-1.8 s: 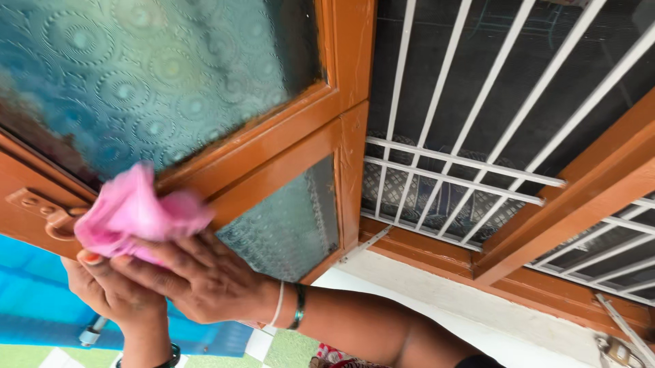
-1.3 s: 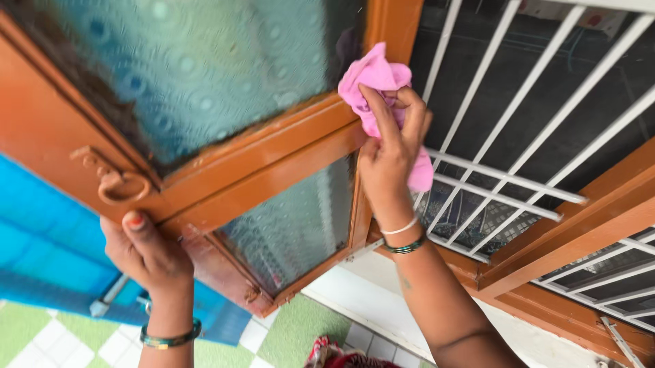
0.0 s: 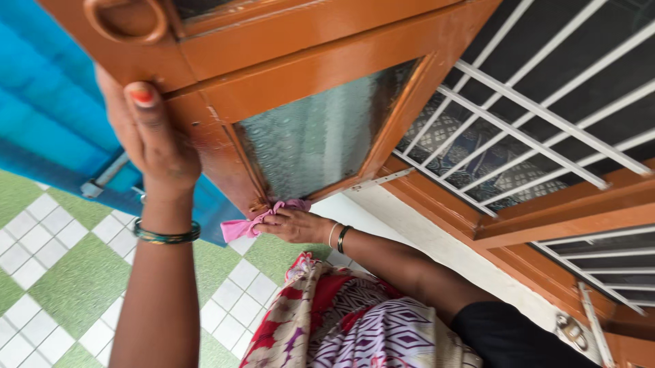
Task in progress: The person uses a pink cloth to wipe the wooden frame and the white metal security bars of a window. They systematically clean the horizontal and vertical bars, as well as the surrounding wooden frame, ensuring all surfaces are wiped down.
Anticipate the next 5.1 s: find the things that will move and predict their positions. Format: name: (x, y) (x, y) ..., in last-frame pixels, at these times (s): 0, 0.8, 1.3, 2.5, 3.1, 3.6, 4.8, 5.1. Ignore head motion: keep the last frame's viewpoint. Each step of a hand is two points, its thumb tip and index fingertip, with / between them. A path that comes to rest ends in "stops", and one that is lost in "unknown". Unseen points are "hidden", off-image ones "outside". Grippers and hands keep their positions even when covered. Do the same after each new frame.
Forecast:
pink cloth: (262, 219) (276, 216) (433, 103) (346, 184) (440, 81) (409, 165) (373, 192) (416, 246)
left hand: (135, 96)/(123, 32) (153, 82)/(138, 20) (174, 82)/(154, 18) (189, 88)/(157, 17) (218, 73)/(199, 19) (246, 79)/(213, 23) (395, 161)/(379, 128) (438, 194)/(437, 165)
right hand: (279, 232)/(260, 228) (300, 231)/(275, 227) (468, 137)/(476, 93) (357, 177)/(350, 172) (426, 100)/(454, 72) (373, 170)/(402, 153) (382, 210)/(372, 194) (416, 251)/(413, 236)

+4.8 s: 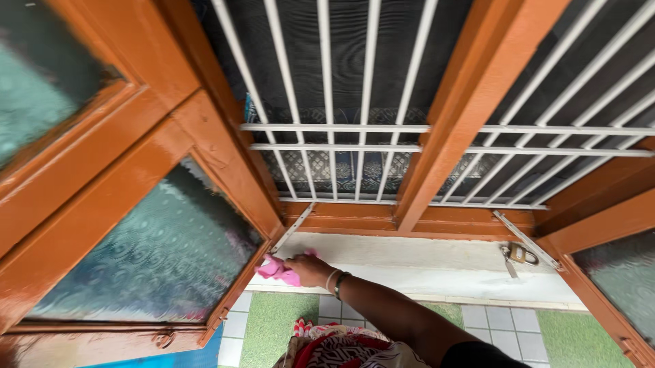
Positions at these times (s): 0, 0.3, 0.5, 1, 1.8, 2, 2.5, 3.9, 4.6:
pink cloth: (278, 269) (343, 292) (355, 272) (378, 262) (371, 9) outside (368, 31) (393, 60) (376, 80)
left hand: (182, 289)/(142, 274) (284, 263)/(264, 241) (335, 266)/(323, 243) (365, 256)/(371, 236) (354, 21)/outside outside (364, 34)/(359, 34) (427, 70)/(426, 33) (392, 129)/(365, 78)
right hand: (296, 279)/(279, 270) (344, 297)/(337, 284) (364, 277)/(357, 272) (406, 264)/(404, 253) (401, 25)/outside outside (393, 28)/(399, 15) (433, 82)/(423, 49) (388, 104)/(412, 57)

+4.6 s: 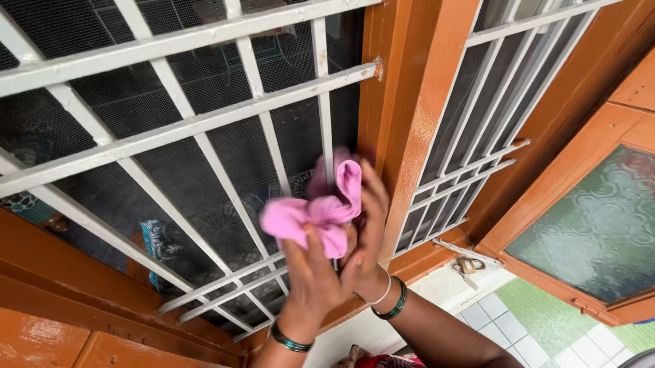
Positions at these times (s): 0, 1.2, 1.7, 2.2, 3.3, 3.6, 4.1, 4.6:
pink cloth: (319, 213) (272, 210) (263, 243) (215, 169) (259, 220) (258, 246) (117, 188) (178, 240)
left hand: (360, 249)/(307, 216) (298, 207)/(258, 178) (252, 269)/(223, 232) (166, 187)/(133, 151) (235, 237)/(209, 216) (221, 270)/(207, 244) (105, 195)/(40, 168) (163, 252)/(140, 240)
right hand: (353, 241)/(346, 173) (271, 211)/(264, 194) (298, 229)/(294, 199) (156, 201)/(185, 149) (233, 239)/(235, 209) (242, 265)/(238, 242) (104, 214)/(120, 159) (171, 258)/(170, 212)

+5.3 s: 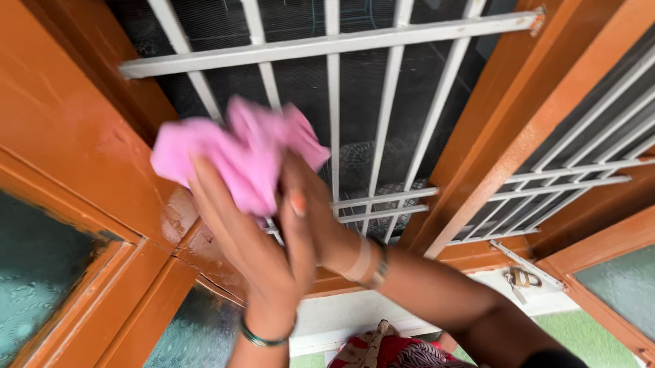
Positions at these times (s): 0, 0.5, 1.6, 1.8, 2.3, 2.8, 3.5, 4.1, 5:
pink cloth: (242, 153) (210, 143) (270, 198) (274, 208) (271, 204) (271, 200) (278, 217) (348, 215) (348, 206)
left hand: (295, 201)/(213, 169) (248, 154)/(211, 126) (284, 228)/(257, 204) (296, 249)/(252, 228) (311, 252)/(251, 229) (306, 241)/(242, 220) (318, 265)/(261, 249) (328, 251)/(305, 223) (327, 223)/(328, 199)
right hand: (280, 201)/(267, 157) (230, 202)/(222, 171) (264, 236)/(254, 203) (274, 249)/(262, 213) (266, 239)/(263, 215) (271, 235)/(264, 208) (276, 253)/(271, 231) (351, 235)/(349, 209) (359, 217)/(352, 190)

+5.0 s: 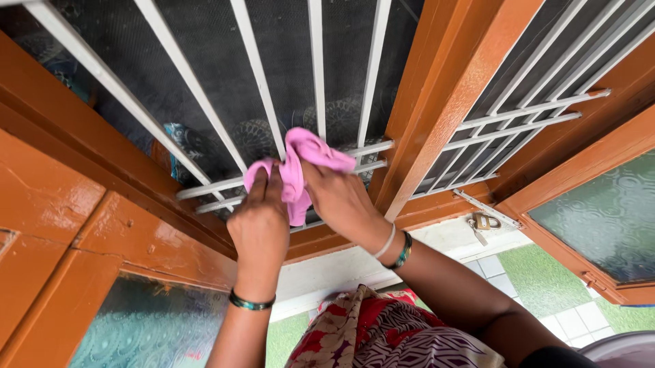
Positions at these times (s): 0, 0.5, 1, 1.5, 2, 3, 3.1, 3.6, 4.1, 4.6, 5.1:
pink cloth: (297, 170) (348, 180) (339, 164) (353, 180) (378, 157) (375, 168) (374, 164) (371, 180) (339, 190) (342, 202) (308, 193)
left hand: (275, 190)/(274, 164) (334, 211)/(322, 178) (319, 179)/(314, 149) (330, 210)/(329, 196) (358, 181)/(358, 152) (361, 189)/(353, 164) (361, 185)/(355, 160) (354, 204)/(355, 192) (325, 215)/(322, 196) (319, 227)/(318, 208) (297, 219)/(291, 196)
right hand: (311, 181)/(300, 151) (369, 200)/(360, 172) (342, 179)/(343, 153) (368, 201)/(359, 168) (372, 190)/(383, 151) (372, 196)/(382, 157) (373, 191)/(379, 153) (387, 200)/(374, 174) (351, 221)/(344, 192) (343, 229)/(336, 200) (312, 223)/(311, 181)

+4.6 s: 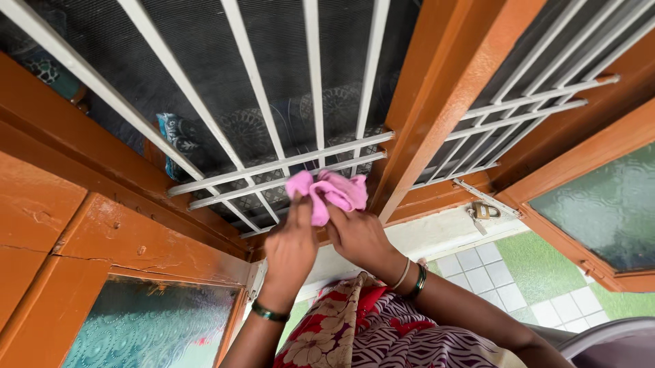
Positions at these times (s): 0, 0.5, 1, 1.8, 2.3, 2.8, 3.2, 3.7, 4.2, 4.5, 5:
pink cloth: (327, 192) (292, 183) (289, 196) (264, 203) (227, 201) (250, 223) (232, 216) (241, 220) (252, 222) (239, 220) (229, 216)
left hand: (304, 218)/(303, 198) (280, 209)/(274, 185) (283, 234)/(269, 209) (264, 233)/(246, 222) (233, 214)/(209, 208) (268, 243)/(232, 225) (242, 241)/(214, 218) (252, 233)/(227, 223) (264, 234)/(246, 228) (266, 239)/(232, 220) (267, 236)/(229, 216)
right hand: (329, 220)/(322, 190) (296, 213)/(295, 170) (294, 232)/(286, 198) (282, 239)/(267, 209) (253, 233)/(229, 202) (281, 253)/(257, 224) (242, 260)/(228, 217) (254, 244)/(244, 225) (264, 242)/(258, 231) (264, 221)/(258, 229) (252, 203)/(236, 213)

